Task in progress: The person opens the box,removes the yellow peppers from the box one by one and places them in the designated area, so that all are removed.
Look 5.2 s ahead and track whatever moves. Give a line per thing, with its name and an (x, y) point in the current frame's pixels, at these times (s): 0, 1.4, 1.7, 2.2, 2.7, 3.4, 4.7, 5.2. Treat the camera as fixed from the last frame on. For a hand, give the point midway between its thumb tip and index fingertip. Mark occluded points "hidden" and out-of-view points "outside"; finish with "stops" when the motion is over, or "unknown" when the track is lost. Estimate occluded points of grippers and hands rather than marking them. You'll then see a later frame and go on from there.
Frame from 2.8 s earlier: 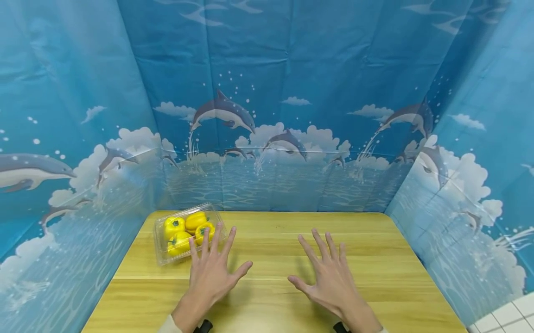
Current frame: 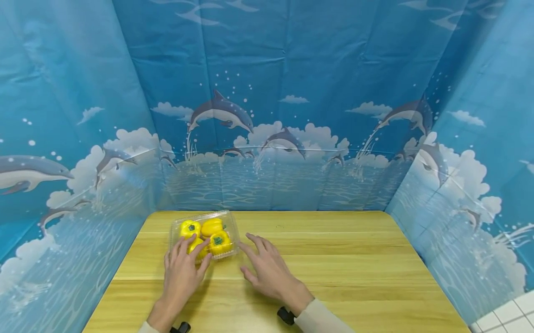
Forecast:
clear plastic clamshell box: (205, 236) (227, 244) (233, 246) (243, 249) (252, 250) (268, 255) (271, 256) (275, 256)
yellow bell pepper: (220, 242) (241, 252) (248, 254) (258, 257) (268, 260) (284, 264) (285, 263) (291, 265)
left hand: (218, 248) (238, 255) (237, 255) (235, 257) (239, 259) (249, 265) (251, 272) (250, 271)
right hand: (246, 254) (261, 263) (267, 263) (277, 263) (283, 261) (296, 264) (278, 266) (253, 279)

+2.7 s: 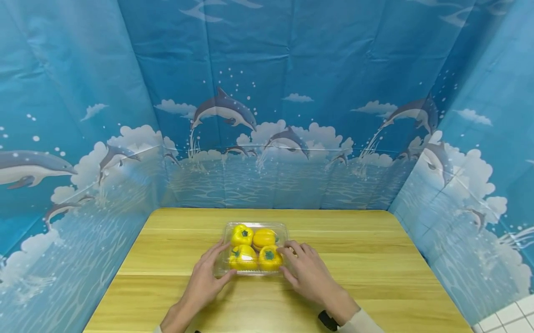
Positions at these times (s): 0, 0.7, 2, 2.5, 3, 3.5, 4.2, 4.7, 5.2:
clear plastic clamshell box: (255, 248) (271, 253) (274, 254) stops
yellow bell pepper: (270, 258) (287, 263) (287, 262) (294, 264) stops
left hand: (241, 257) (251, 263) (253, 270) (252, 269) (246, 266) (246, 266) (246, 272) stops
right hand: (286, 260) (298, 263) (280, 265) (255, 277) (250, 280) stops

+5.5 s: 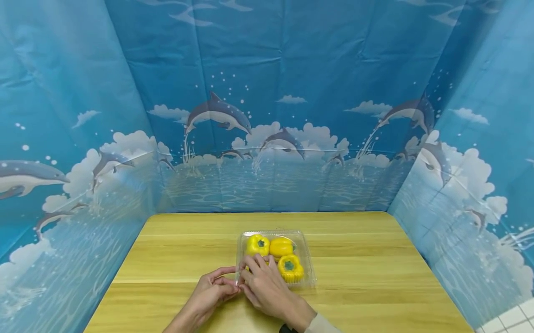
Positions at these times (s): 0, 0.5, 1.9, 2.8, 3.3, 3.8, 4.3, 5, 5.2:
right hand: (248, 286) (247, 277) (266, 277) (300, 276) (304, 276) (306, 273) (312, 262) (314, 229) (315, 223)

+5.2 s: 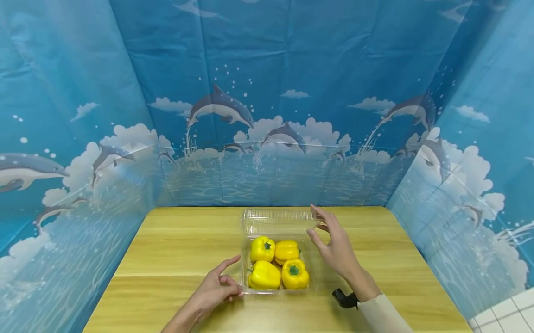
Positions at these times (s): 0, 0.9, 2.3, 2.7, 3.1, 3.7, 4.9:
left hand: (248, 273) (248, 272) (254, 266) (259, 266) (260, 262) (267, 260) (266, 259)
right hand: (317, 219) (317, 227) (314, 234) (312, 237) (307, 245) (301, 264) (298, 274)

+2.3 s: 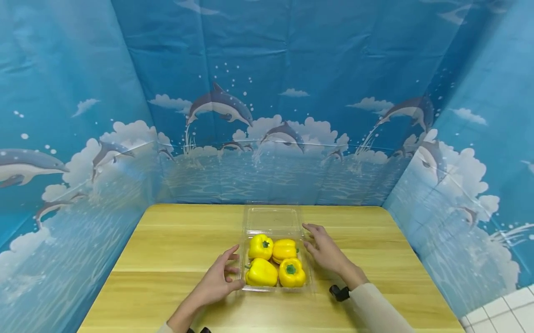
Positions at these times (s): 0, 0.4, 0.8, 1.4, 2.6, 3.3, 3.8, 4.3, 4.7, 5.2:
yellow bell pepper: (292, 273) (292, 273) (292, 273) (292, 273) (290, 272) (292, 274) (295, 273) (299, 267) (304, 259) (309, 250)
left hand: (251, 263) (256, 263) (257, 260) (264, 257) (263, 256) unknown
right hand: (311, 233) (309, 236) (304, 243) (297, 262) (294, 271) (297, 275) (302, 271) (306, 265) (311, 257) (317, 248)

